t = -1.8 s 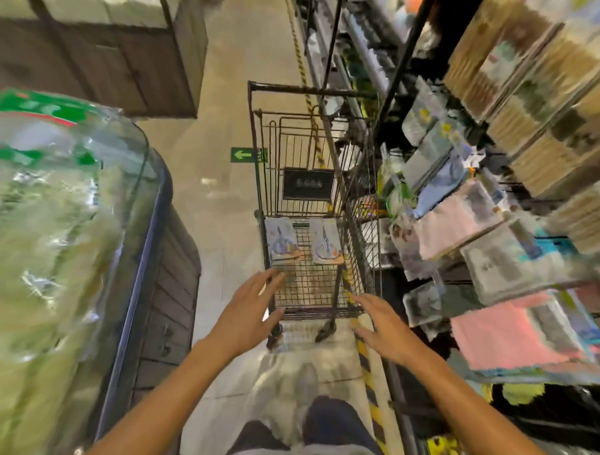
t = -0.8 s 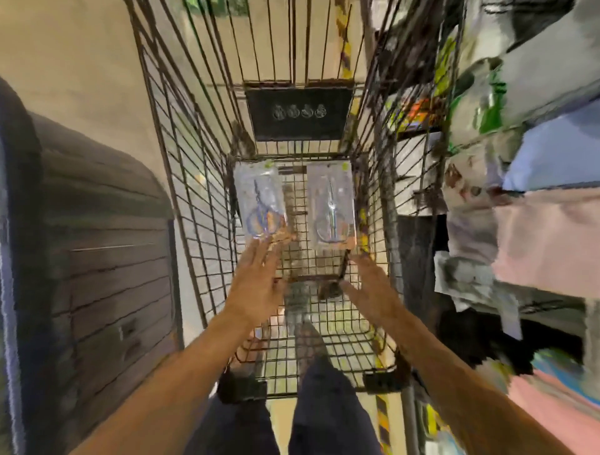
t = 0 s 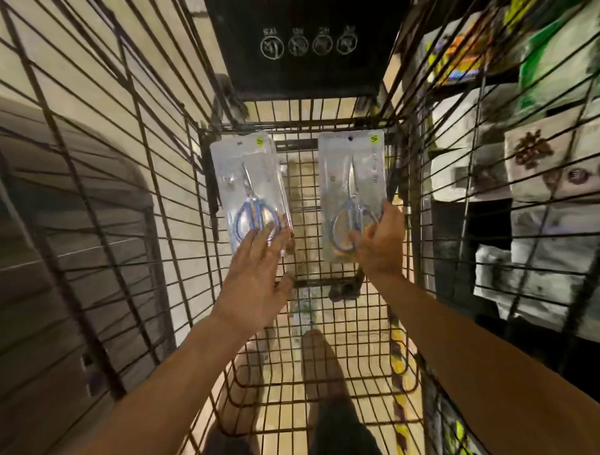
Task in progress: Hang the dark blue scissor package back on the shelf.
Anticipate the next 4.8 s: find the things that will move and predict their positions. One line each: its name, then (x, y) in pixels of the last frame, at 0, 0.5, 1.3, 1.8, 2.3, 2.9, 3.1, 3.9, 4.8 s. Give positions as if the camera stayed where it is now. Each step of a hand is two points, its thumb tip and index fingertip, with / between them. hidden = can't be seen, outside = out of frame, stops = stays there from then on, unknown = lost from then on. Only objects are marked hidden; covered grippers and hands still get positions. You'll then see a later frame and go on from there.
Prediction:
blue scissors package: (352, 195) (353, 203) (296, 228) (260, 227) (269, 230) (252, 267) (227, 298) hidden hidden
blue scissors package: hidden hidden (355, 193) (349, 194) (345, 207) (363, 261) (451, 375) hidden hidden
left hand: (292, 268)/(284, 225) (295, 271)/(286, 227) (279, 257)/(249, 201) (253, 252)/(217, 198) (267, 258)/(228, 205) (235, 310)/(184, 239) (162, 441)/(58, 269) unknown
right hand: (351, 231)/(381, 202) (362, 234)/(382, 204) (329, 267)/(333, 229) (343, 220)/(385, 198) (335, 244)/(371, 223) (359, 296)/(385, 255) (422, 402)/(481, 339) unknown

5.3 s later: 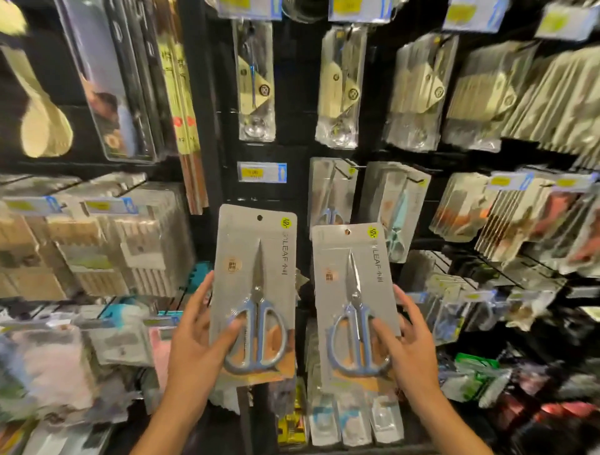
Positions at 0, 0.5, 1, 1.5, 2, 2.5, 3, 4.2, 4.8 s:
blue scissors package: (256, 295) (283, 239) (299, 216) (304, 219) (308, 209) (299, 199) (301, 195) (349, 225) (350, 220)
blue scissors package: (355, 304) (367, 253) (366, 226) (363, 225) (361, 225) (341, 213) (334, 202) hidden hidden
left hand: (243, 321)/(215, 273) (273, 260)/(249, 219) (290, 238)/(265, 203) (296, 240)/(272, 207) (300, 229)/(277, 196) (289, 221)/(269, 186) (290, 220)/(269, 184) (339, 246)/(319, 208) (344, 236)/(320, 202)
right hand: (374, 322)/(393, 287) (384, 271)/(401, 242) (380, 241)/(393, 215) (378, 241)/(391, 215) (373, 241)/(386, 217) (351, 226)/(367, 206) (344, 231)/(362, 208) (369, 244)/(374, 216) (365, 239)/(373, 211)

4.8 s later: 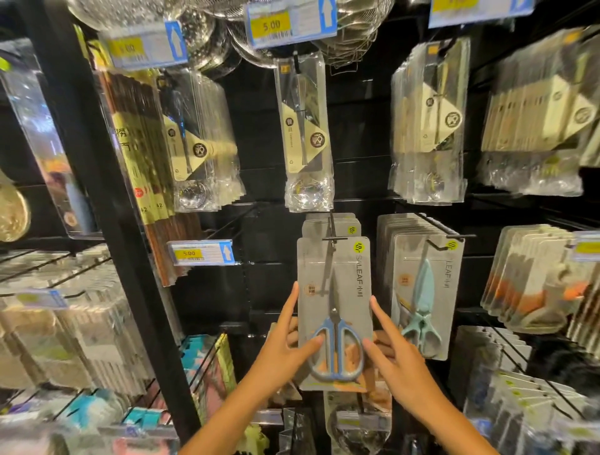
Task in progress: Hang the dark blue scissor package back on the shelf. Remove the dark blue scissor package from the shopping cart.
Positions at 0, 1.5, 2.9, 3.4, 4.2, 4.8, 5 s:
blue scissors package: (335, 312) (313, 274) hidden hidden hidden hidden hidden
left hand: (326, 337)/(295, 284) outside outside outside outside outside outside
right hand: (364, 339)/(373, 296) outside outside outside outside outside outside

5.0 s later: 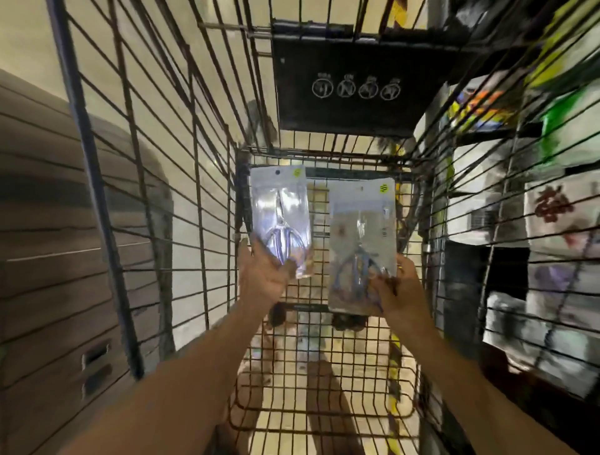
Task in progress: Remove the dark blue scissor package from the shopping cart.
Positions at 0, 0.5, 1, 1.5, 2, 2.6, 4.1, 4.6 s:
blue scissors package: (362, 247) (372, 253) (372, 265) (404, 307) hidden hidden hidden hidden
blue scissors package: (280, 221) (283, 224) (299, 242) (324, 283) hidden hidden hidden hidden
left hand: (296, 259)/(255, 233) (288, 258)/(256, 228) (302, 280)/(277, 237) (304, 325)/(296, 261) unknown
right hand: (373, 275)/(381, 258) (380, 289)/(396, 264) (381, 297)/(397, 274) (416, 366)/(440, 335) unknown

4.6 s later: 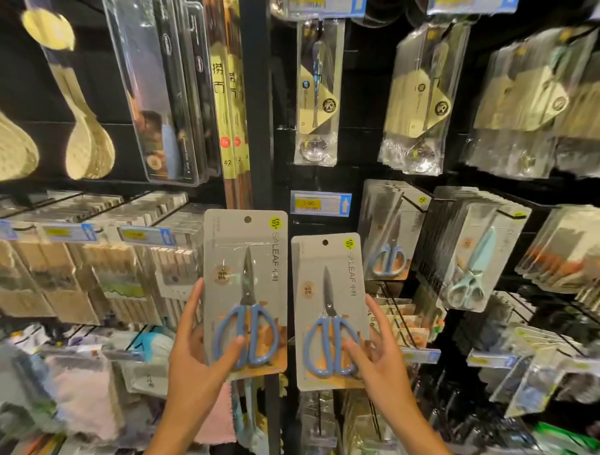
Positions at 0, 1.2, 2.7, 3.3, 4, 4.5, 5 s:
blue scissors package: (330, 311) (314, 270) (314, 255) (316, 231) (318, 185) stops
blue scissors package: (247, 295) (245, 284) (245, 277) (251, 252) (255, 260) (295, 277) (331, 308)
left hand: (245, 333)/(201, 279) (242, 324)/(202, 270) (240, 320)/(202, 264) (245, 296)/(208, 241) (251, 303)/(210, 249) (288, 323)/(249, 263) (285, 225)/(265, 182)
right hand: (342, 338)/(367, 297) (331, 298)/(351, 262) (326, 278)/(348, 245) (324, 255)/(327, 267) (317, 296)/(319, 284) (311, 313)/(324, 268) (343, 334)/(353, 297)

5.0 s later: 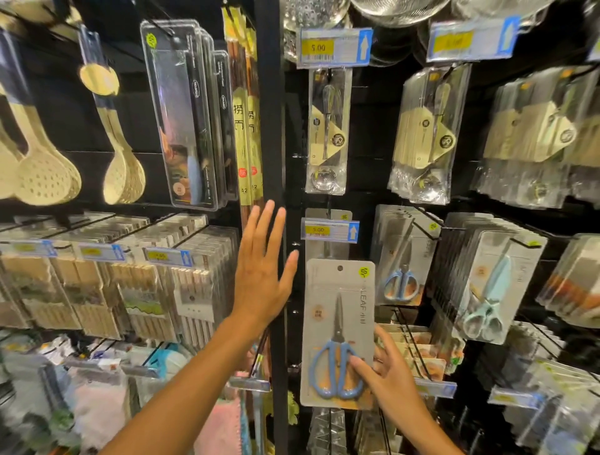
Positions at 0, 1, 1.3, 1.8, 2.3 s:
blue scissors package: (338, 333) (321, 290) (327, 287) (325, 270) (326, 256)
right hand: (351, 361)/(361, 323) (336, 308)/(342, 278) (339, 306)/(346, 281) (334, 290)/(335, 300) (332, 274)/(339, 299)

